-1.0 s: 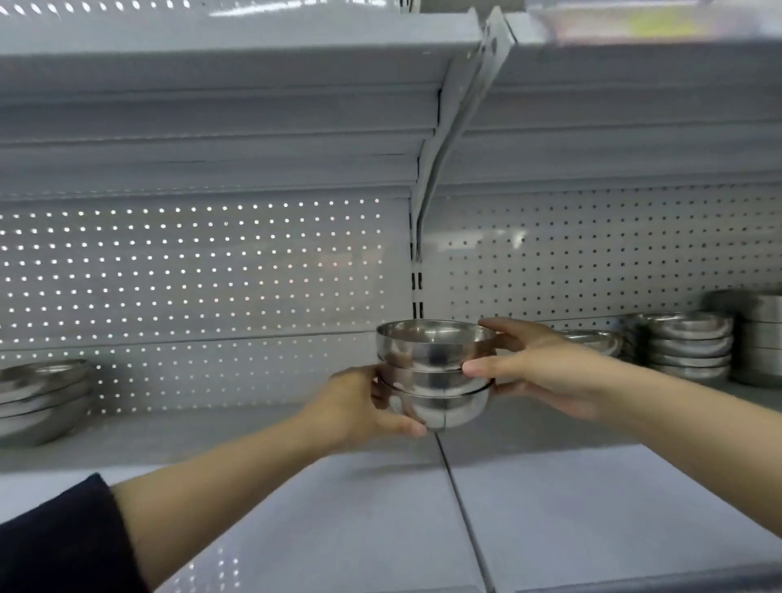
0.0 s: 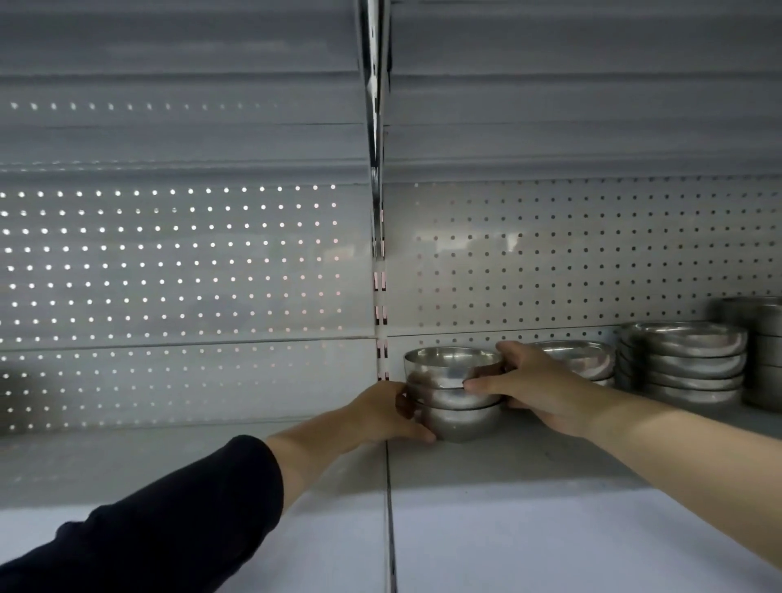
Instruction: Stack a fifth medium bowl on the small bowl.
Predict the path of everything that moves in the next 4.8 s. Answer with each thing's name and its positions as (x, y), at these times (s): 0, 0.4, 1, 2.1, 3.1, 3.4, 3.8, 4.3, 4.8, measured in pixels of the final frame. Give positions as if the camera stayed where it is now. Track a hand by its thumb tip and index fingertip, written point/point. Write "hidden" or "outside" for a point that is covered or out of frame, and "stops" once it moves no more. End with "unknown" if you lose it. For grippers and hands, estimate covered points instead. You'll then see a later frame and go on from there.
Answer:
stack of three steel bowls: outside outside outside outside (334, 392) (336, 393) (322, 387) stops
left hand: (431, 445)/(431, 415) (395, 435)/(375, 385) outside outside (321, 447)/(323, 401) (327, 449)/(330, 402) (259, 441)/(272, 379) outside outside
right hand: (462, 386)/(476, 351) (464, 378)/(491, 320) outside outside/(5, 355) (327, 417)/(377, 347) (333, 417)/(379, 346) (282, 399)/(339, 307) outside outside

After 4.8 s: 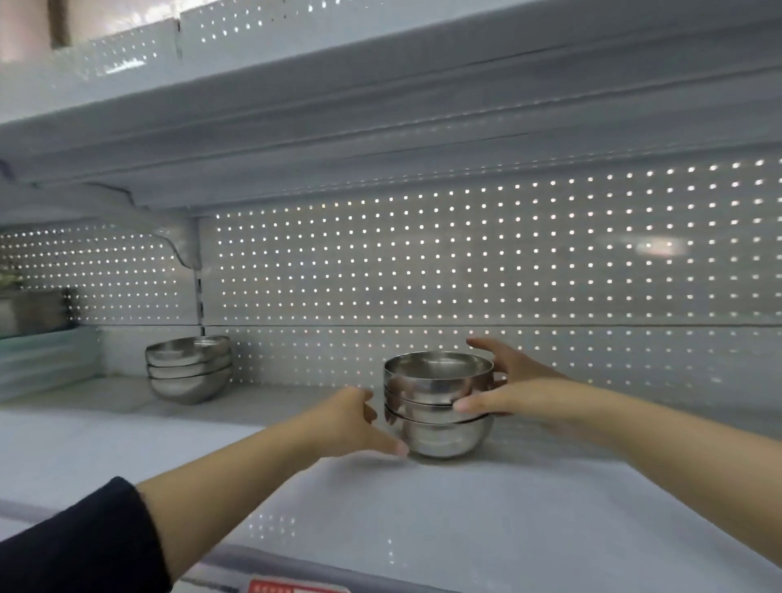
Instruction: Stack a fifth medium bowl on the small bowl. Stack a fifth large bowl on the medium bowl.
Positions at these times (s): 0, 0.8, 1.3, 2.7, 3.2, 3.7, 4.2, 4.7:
stack of three steel bowls: (439, 402) (696, 371) outside hidden hidden hidden hidden outside
stack of three steel bowls: (188, 368) (188, 368) (188, 368) (188, 368) (188, 368) (193, 369) (250, 357) (534, 355)
left hand: (409, 450)/(371, 393) (700, 426)/(644, 398) outside (235, 435)/(239, 391) (183, 383)/(184, 360) (160, 407)/(167, 382) (223, 371)/(212, 372) (521, 395)/(515, 379)
right hand: (450, 411)/(457, 342) (746, 395)/(715, 317) outside (339, 399)/(350, 328) (198, 360)/(221, 320) (183, 374)/(212, 335) (245, 371)/(266, 332) (552, 373)/(561, 322)

